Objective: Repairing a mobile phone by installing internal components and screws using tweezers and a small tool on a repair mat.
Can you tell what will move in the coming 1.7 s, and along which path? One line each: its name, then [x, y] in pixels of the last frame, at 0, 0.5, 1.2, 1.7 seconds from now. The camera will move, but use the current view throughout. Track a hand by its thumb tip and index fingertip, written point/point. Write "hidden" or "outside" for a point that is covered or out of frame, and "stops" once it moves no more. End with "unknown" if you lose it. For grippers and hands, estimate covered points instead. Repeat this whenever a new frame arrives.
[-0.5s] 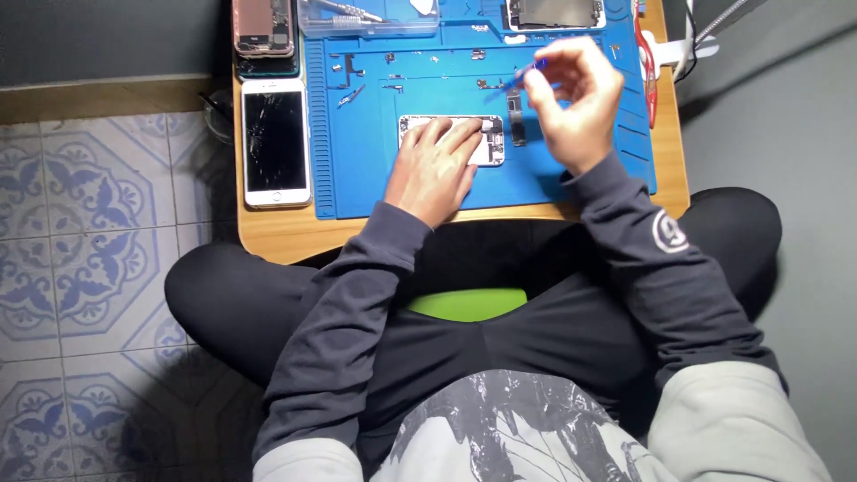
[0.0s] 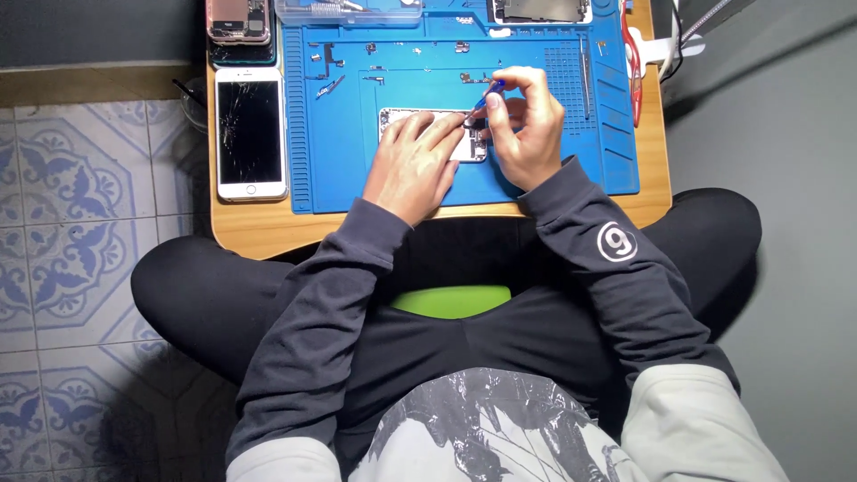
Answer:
right hand: [491, 94]/[496, 79] [487, 96]/[490, 82] [481, 100]/[488, 81] [469, 108]/[481, 83]

